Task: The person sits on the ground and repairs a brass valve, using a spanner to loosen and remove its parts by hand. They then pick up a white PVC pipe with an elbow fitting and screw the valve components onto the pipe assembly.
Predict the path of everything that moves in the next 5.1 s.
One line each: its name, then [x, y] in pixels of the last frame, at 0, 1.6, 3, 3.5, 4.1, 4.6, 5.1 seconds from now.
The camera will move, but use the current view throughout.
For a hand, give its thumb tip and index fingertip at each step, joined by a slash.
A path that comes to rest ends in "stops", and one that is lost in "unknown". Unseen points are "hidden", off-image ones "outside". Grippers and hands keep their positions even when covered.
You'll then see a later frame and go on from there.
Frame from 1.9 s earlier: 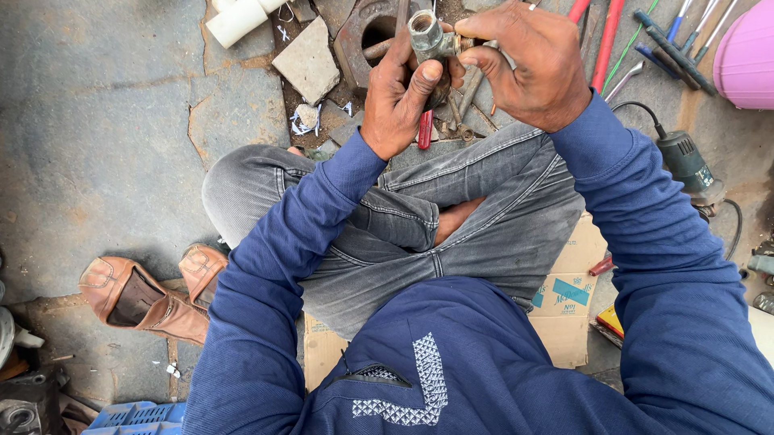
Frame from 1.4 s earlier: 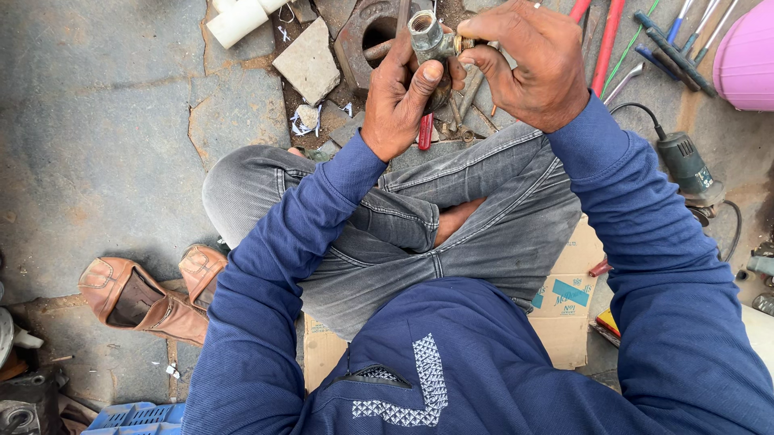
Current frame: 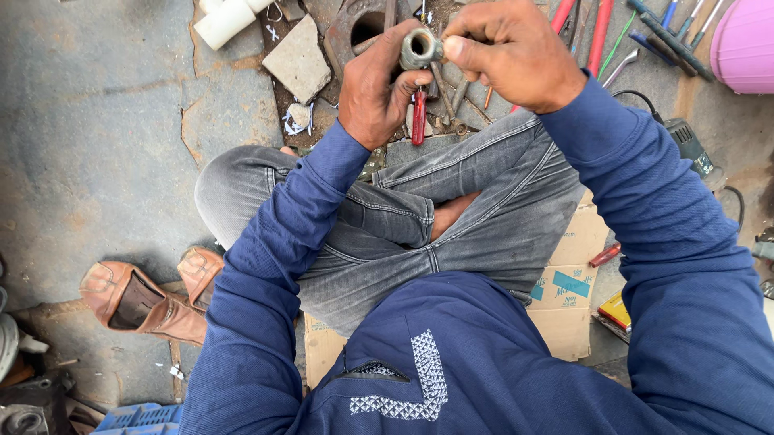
metal valve with curved spout: [420, 48] [394, 23] [378, 31] [347, 38] [358, 61] stops
rusty offset ring spanner: [443, 92] [443, 92] [449, 60] [468, 74] [463, 204] [415, 175] [395, 169]
left hand: [434, 75]/[416, 23] [407, 38]/[405, 8] [380, 18]/[381, 8] outside/[359, 19] [350, 19]/[366, 21] [356, 16]/[370, 38] [340, 15]/[365, 46]
right hand: [448, 48]/[446, 54] [515, 21]/[521, 24] [437, 81]/[452, 74] [448, 84]/[451, 83] [445, 146]/[449, 110] [436, 136]/[432, 103] [423, 143]/[420, 109]

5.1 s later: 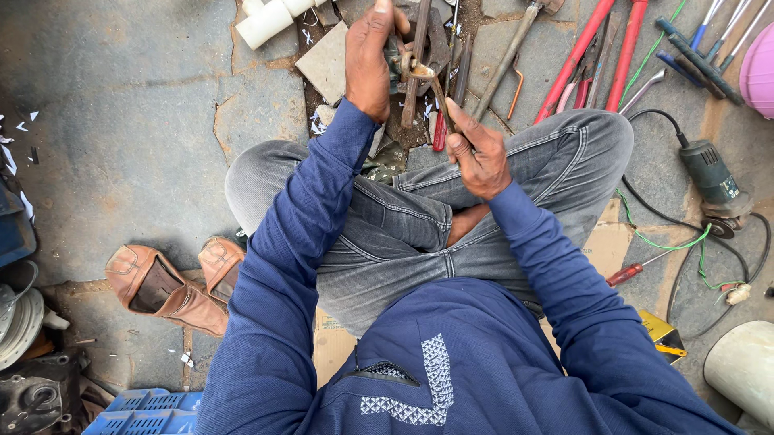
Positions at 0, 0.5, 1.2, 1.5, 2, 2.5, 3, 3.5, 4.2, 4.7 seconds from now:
metal valve with curved spout: [393, 54] [374, 35] [368, 37] [385, 51] [394, 60] [394, 70] [371, 58] [379, 55] [379, 72] [384, 76]
rusty offset ring spanner: [444, 111] [428, 125] [436, 120] [444, 114] [448, 95] [427, 103] [414, 127] [430, 189] [444, 153] [433, 144]
left hand: [379, 6]/[400, 38] [369, 26]/[380, 21] [343, 11]/[364, 17] [371, 6]/[395, 35] [397, 16]/[408, 51] [385, 30]/[399, 56] [356, 31]/[368, 41] [400, 78]/[385, 80] [358, 30]/[382, 47] [366, 34]/[387, 57]
right hand: [449, 136]/[449, 101] [435, 152]/[432, 115] [445, 149]/[446, 111] [460, 131]/[461, 98] [473, 117]/[468, 86] [454, 126]/[449, 97] [439, 139]/[432, 110] [455, 162]/[437, 135] [454, 150]/[455, 114] [447, 145]/[447, 112]

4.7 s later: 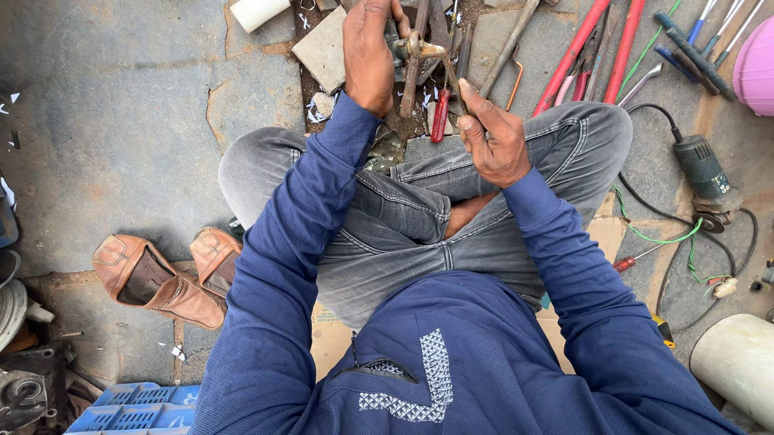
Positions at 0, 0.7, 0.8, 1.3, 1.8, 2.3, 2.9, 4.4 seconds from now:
metal valve with curved spout: [394, 42] [417, 49] [415, 44] [389, 35] [395, 54] [398, 54] [391, 48] [381, 50]
rusty offset ring spanner: [460, 99] [472, 139] [475, 140] [477, 138] [461, 113] [460, 109] [443, 115] [486, 114]
left hand: outside/[398, 22] [436, 70]/[415, 57] [434, 67]/[418, 52] [379, 32]/[388, 31] [383, 1]/[402, 31] [393, 3]/[408, 38] [370, 11]/[393, 39] [353, 2]/[379, 25]
right hand: [460, 118]/[461, 82] [481, 151]/[461, 124] [486, 149]/[463, 124] [475, 157]/[473, 118] [465, 137]/[468, 101] [463, 134]/[465, 97] [446, 141]/[443, 104] [478, 133]/[467, 117]

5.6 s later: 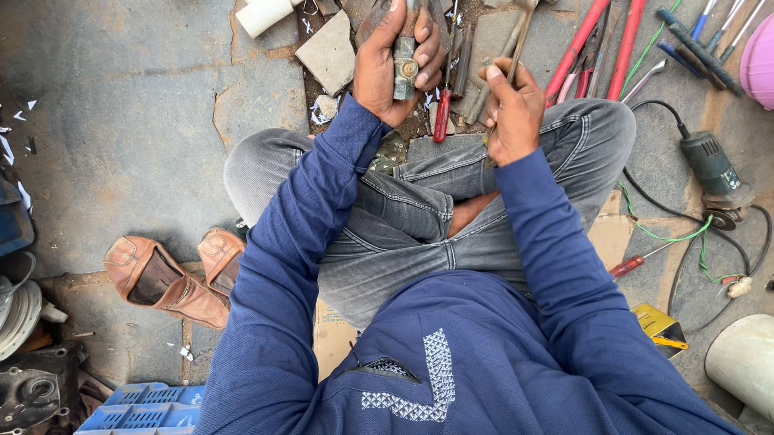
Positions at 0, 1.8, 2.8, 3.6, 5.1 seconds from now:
metal valve with curved spout: [406, 58] [406, 22] outside [523, 111] [701, 203]
rusty offset ring spanner: [513, 66] hidden hidden [543, 63] [543, 63]
left hand: [394, 0]/[417, 40] outside outside [486, 104]/[520, 89] [699, 202]/[703, 172]

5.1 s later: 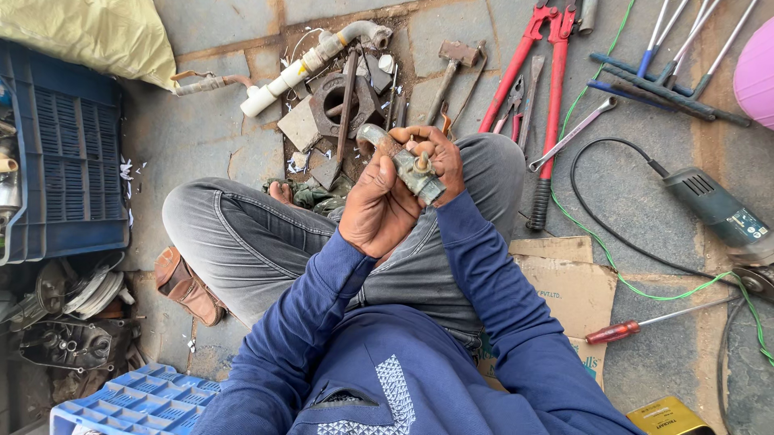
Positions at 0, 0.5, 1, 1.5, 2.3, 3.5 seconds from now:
metal valve with curved spout: [409, 166] [381, 154] [312, 147] [260, 104] [243, 109] [277, 128]
small brass nut: hidden [402, 133] [385, 132] [372, 129] [353, 142] [465, 194]
left hand: [380, 158]/[405, 133] [355, 149]/[378, 116] [288, 138]/[310, 119] [241, 89]/[269, 79] [223, 93]/[252, 86] [265, 111]/[279, 114]
right hand: [408, 146]/[405, 132] [400, 145]/[400, 126] [385, 133]/[389, 125] [374, 127]/[375, 119] [353, 134]/[353, 129] [461, 205]/[470, 197]

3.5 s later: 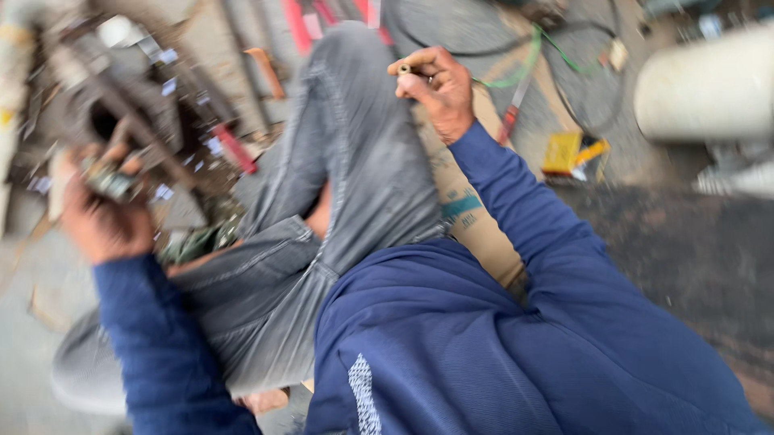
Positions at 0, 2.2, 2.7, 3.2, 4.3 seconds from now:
metal valve with curved spout: [109, 179] [534, 265] [216, 116] [210, 147] [159, 134]
left hand: [70, 170]/[91, 162] [539, 309]/[530, 292] [270, 154]/[223, 112] [210, 164]/[207, 139] [153, 135]/[141, 117]
right hand: [407, 83]/[409, 70] outside [210, 60]/[183, 25] [226, 158]/[200, 136] [185, 184]/[198, 185]

